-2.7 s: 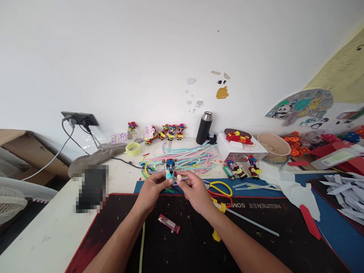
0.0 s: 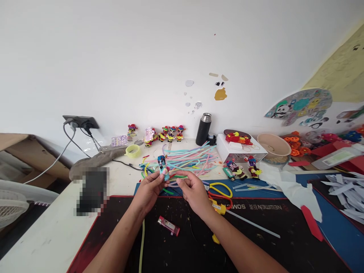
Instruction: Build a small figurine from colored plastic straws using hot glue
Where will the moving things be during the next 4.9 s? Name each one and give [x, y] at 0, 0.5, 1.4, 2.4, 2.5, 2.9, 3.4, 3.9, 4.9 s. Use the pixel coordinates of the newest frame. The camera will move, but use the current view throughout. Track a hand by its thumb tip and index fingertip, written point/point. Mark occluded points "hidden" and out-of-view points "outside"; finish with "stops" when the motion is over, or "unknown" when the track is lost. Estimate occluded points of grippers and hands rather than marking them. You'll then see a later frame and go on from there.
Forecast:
teal and blue straw figurine: [162, 166] [165, 167] [167, 168] stops
left hand: [166, 175]/[167, 172] [169, 177]/[169, 175] [171, 178]/[172, 175] [173, 179]/[175, 174] [173, 179]/[175, 174] [174, 179]/[176, 174] [172, 178]/[174, 174] [172, 178]/[174, 173] [174, 181]/[174, 174]

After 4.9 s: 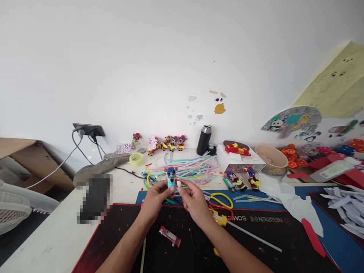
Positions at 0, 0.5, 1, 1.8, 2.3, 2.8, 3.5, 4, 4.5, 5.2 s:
teal and blue straw figurine: [171, 178] [171, 179] [172, 178] [172, 178] [172, 179] [172, 179] [170, 177] [161, 174] [154, 191] [170, 207]
left hand: [177, 189]/[176, 182] [177, 189]/[176, 183] [177, 189]/[176, 184] [178, 189]/[177, 184] [178, 189]/[177, 184] [178, 189]/[177, 184] [177, 187]/[175, 183] [165, 182]/[160, 179] [156, 200]/[151, 196] [170, 209]/[167, 211]
right hand: [178, 184]/[175, 181] [177, 186]/[175, 182] [177, 187]/[175, 183] [177, 187]/[175, 183] [177, 187]/[175, 183] [177, 187]/[175, 184] [179, 186]/[177, 180] [208, 206]/[201, 203] [226, 233]/[214, 228] [219, 235]/[210, 231]

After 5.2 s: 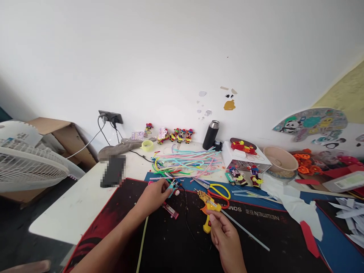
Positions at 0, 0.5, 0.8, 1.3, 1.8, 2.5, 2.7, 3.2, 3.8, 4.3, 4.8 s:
yellow hot glue gun: [210, 207] [210, 207] [210, 207] [210, 207] [210, 207] [221, 194] [216, 181] [204, 157] [203, 163] stops
small pink and white figurine arm piece: hidden hidden [158, 184] [145, 180] [207, 217] [218, 214] [196, 182] [182, 162] [183, 164] [182, 166] [185, 167]
pale yellow-green straw: [143, 243] [143, 243] [143, 243] [143, 243] [141, 223] [135, 226] [132, 213] hidden hidden hidden hidden
left hand: [171, 189]/[168, 191] [167, 181]/[164, 184] [154, 180]/[157, 180] [153, 182]/[152, 183] [203, 219]/[205, 220] [219, 214]/[215, 218] [200, 185]/[196, 186] [183, 161]/[183, 162] [184, 164]/[182, 164] [183, 166]/[183, 166] [181, 168]/[186, 168]
right hand: [211, 214]/[204, 213] [207, 215]/[203, 217] [211, 212]/[205, 216] [212, 215]/[211, 224] [208, 214]/[205, 220] [214, 200]/[209, 210] [207, 189]/[203, 197] [195, 165]/[191, 172] [195, 169]/[194, 176] [195, 169]/[192, 176] [192, 171]/[190, 178]

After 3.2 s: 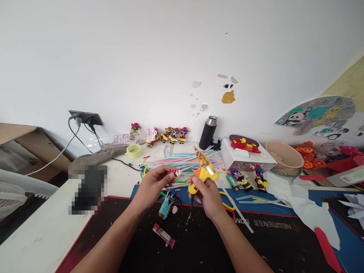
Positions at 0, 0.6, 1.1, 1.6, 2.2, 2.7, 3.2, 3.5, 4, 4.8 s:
yellow hot glue gun: [205, 170] [203, 178] [202, 177] [199, 180] [203, 178] [203, 180] [200, 181] [201, 179] [198, 180] [201, 179]
small pink and white figurine arm piece: [176, 174] [178, 177] [177, 179] [181, 181] [188, 183] [186, 184] [183, 181] [176, 176] [185, 188] [183, 186]
left hand: [178, 173]/[177, 172] [179, 178]/[177, 175] [178, 180]/[178, 178] [175, 182]/[182, 183] [181, 187]/[189, 188] [187, 182]/[186, 183] [183, 179]/[181, 180] [178, 176]/[176, 174] [188, 184]/[186, 183] [192, 187]/[187, 187]
right hand: [192, 177]/[188, 183] [193, 181]/[193, 188] [193, 181]/[190, 188] [189, 185]/[187, 192] [192, 182]/[193, 190] [190, 183]/[193, 192] [189, 184]/[189, 193] [191, 183]/[188, 190] [188, 183]/[188, 191] [190, 181]/[191, 189]

